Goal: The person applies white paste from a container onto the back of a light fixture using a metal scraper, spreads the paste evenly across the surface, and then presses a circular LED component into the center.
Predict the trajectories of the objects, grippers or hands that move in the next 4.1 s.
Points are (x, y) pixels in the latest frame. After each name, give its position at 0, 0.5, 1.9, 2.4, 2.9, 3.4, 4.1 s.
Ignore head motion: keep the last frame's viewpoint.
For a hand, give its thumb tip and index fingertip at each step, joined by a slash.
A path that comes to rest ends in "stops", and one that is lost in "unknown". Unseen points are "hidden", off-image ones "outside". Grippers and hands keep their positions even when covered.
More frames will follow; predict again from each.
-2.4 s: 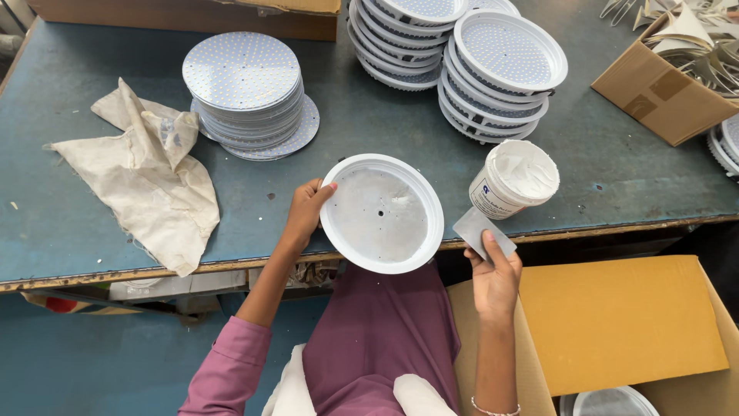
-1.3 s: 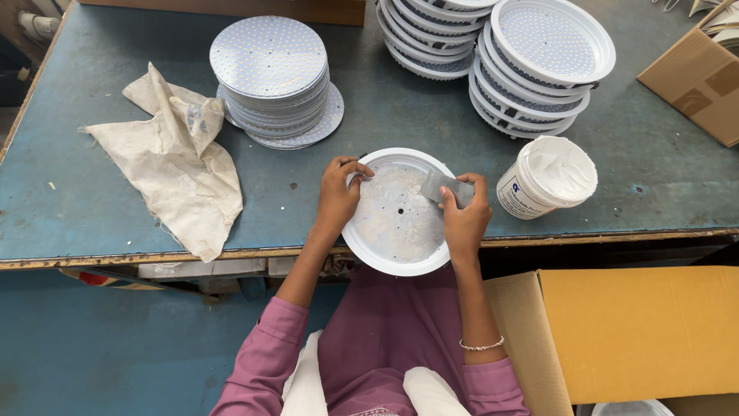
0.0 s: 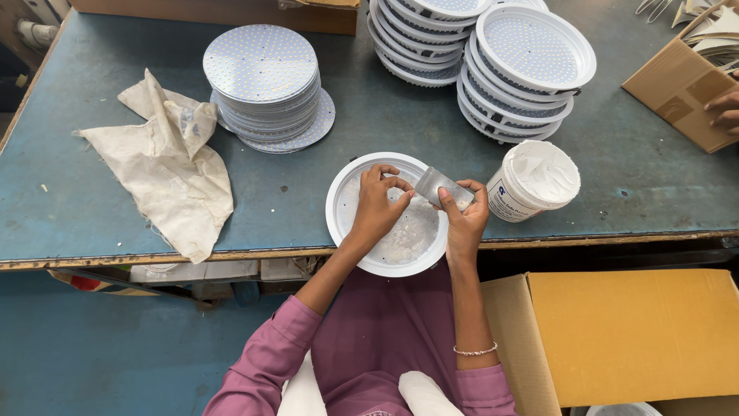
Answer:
flat metal scraper: (442, 190) (441, 190) (437, 186) (434, 187) (445, 184) (565, 164) (549, 189)
off-white cloth rag: (169, 164) (169, 164) (141, 141) (157, 174) stops
left hand: (411, 196)/(409, 192) (318, 165)/(312, 165) (171, 197)/(170, 189) (145, 197)/(146, 183) (285, 176)/(286, 190) (338, 196)/(325, 209) (333, 193)/(323, 207)
right hand: (442, 189)/(457, 183) (441, 190)/(458, 183) (436, 186)/(454, 183) (433, 187)/(452, 180) (444, 187)/(460, 179) (578, 162)/(564, 153) (549, 191)/(536, 190)

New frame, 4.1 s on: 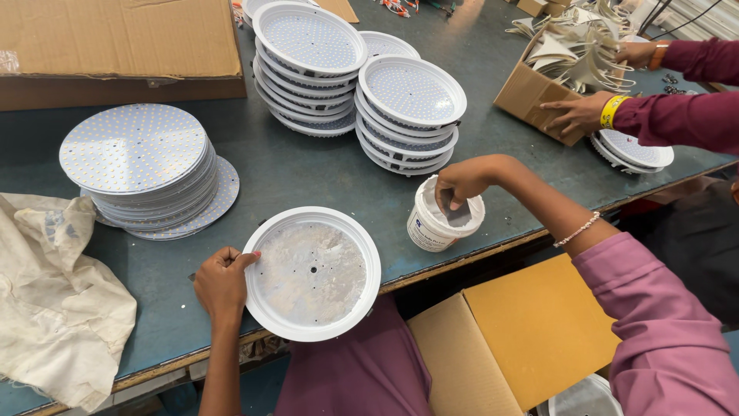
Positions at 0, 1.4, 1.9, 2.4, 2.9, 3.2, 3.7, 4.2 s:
round white light fixture housing: (313, 273) (312, 271) (316, 269) (314, 270) (315, 267) (317, 263) (309, 250) (299, 239)
flat metal scraper: (455, 208) (458, 192) (475, 223) (317, 248) (335, 276) (345, 278) (397, 277) (467, 186)
left hand: (255, 255)/(247, 271) (255, 254)/(247, 269) (259, 252)/(250, 266) (258, 240)/(247, 271) (257, 236)/(249, 265) (264, 227)/(276, 228) (261, 220)/(277, 211) (252, 230)/(270, 217)
right hand: (456, 209)/(445, 210) (478, 197)/(479, 194) (492, 225)/(495, 235) (339, 266)/(319, 250) (356, 293)/(334, 278) (368, 293)/(345, 277) (397, 277)/(381, 261) (492, 204)/(484, 193)

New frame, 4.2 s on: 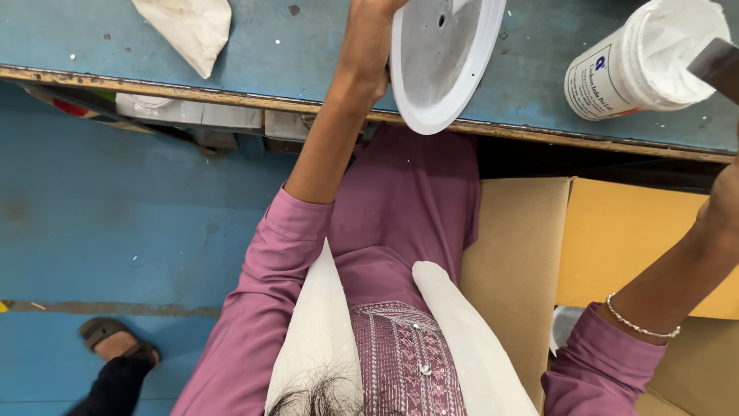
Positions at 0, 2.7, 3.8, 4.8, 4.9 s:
round white light fixture housing: (445, 40) (463, 31) (454, 27) (443, 34) (443, 33)
flat metal scraper: (716, 67) (704, 55) (653, 54) (675, 51) (667, 58)
left hand: outside outside (436, 10)/outside (423, 10)/outside (423, 10)/outside
right hand: (738, 109)/(733, 90) (710, 70)/(713, 57) (643, 59)/(645, 30) (663, 50)/(676, 30) (657, 55)/(674, 33)

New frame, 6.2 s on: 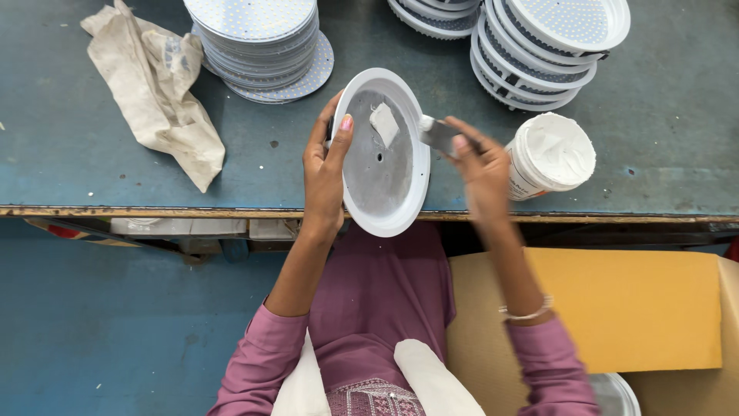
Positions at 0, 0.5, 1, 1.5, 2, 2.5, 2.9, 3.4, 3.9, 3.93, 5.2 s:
round white light fixture housing: (381, 153) (381, 159) (394, 161) (396, 158) (398, 135) (394, 143) (394, 146) (397, 149) (390, 158) (389, 157) (383, 162)
flat metal scraper: (445, 138) (395, 174) (432, 143) (425, 117) (383, 138) (386, 199) (421, 166) (411, 203) (436, 153) (434, 154) (433, 169)
left hand: (348, 122)/(346, 96) (347, 128)/(348, 103) (370, 134)/(371, 106) (379, 128)/(382, 100) (371, 89)/(383, 78) (363, 84)/(377, 75) (375, 89)/(383, 78) (385, 107)/(386, 87) (372, 123)/(371, 98) (370, 122)/(369, 98) (365, 137)/(364, 110)
right hand: (462, 137)/(455, 120) (402, 196)/(398, 170) (430, 136)/(427, 150) (411, 118)/(417, 127) (390, 159)/(371, 131) (408, 207)/(384, 193) (428, 175)/(421, 158) (403, 206)/(405, 190) (423, 159)/(426, 152) (426, 155)/(429, 146) (422, 172)/(430, 180)

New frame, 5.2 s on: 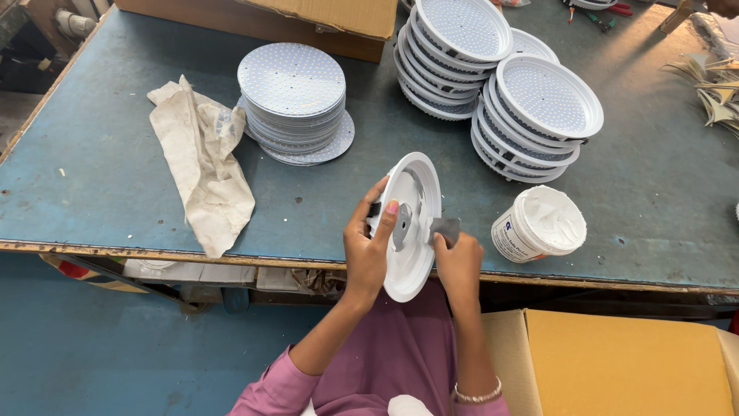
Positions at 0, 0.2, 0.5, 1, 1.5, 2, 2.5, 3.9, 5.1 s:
round white light fixture housing: (409, 226) (410, 228) (412, 228) (416, 229) (417, 229) (414, 235) (416, 236) (422, 233) (426, 237)
flat metal scraper: (445, 230) (445, 207) (429, 176) (441, 191) (391, 215) (408, 195) (428, 300) (414, 293) (439, 254)
left hand: (395, 205)/(392, 181) (396, 208)/(392, 183) (396, 208)/(390, 184) (392, 212)/(389, 186) (377, 209)/(380, 186) (376, 204)/(385, 184) (369, 200)/(382, 185) (388, 200)/(391, 184) (393, 205)/(395, 187)
right hand: (435, 233)/(442, 240) (434, 210)/(438, 217) (420, 182)/(423, 186) (431, 194)/(435, 202) (401, 236)/(392, 216) (412, 207)/(405, 190) (441, 296)/(413, 279) (428, 290)/(414, 269) (450, 270)/(439, 250)

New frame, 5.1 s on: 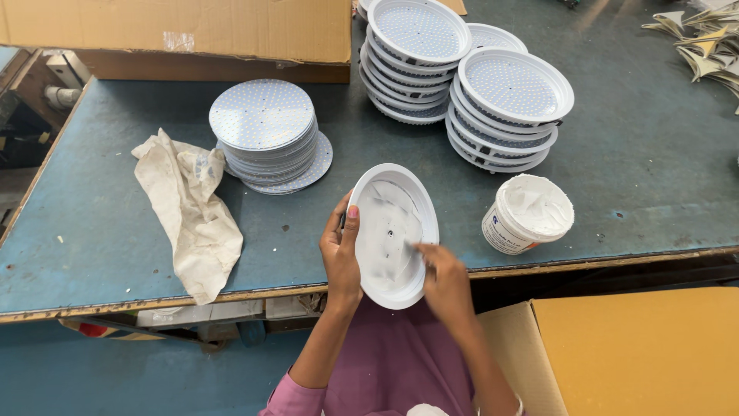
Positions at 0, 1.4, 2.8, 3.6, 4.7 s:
flat metal scraper: (416, 250) (403, 208) (378, 212) (439, 249) (422, 233)
left hand: (353, 211)/(357, 193) (357, 210)/(361, 194) (360, 214)/(363, 195) (361, 214)/(365, 199) (367, 222)/(367, 204)
right hand: (428, 263)/(415, 245) (413, 231)/(407, 200) (395, 228)/(379, 207) (446, 260)/(433, 240) (428, 253)/(430, 229)

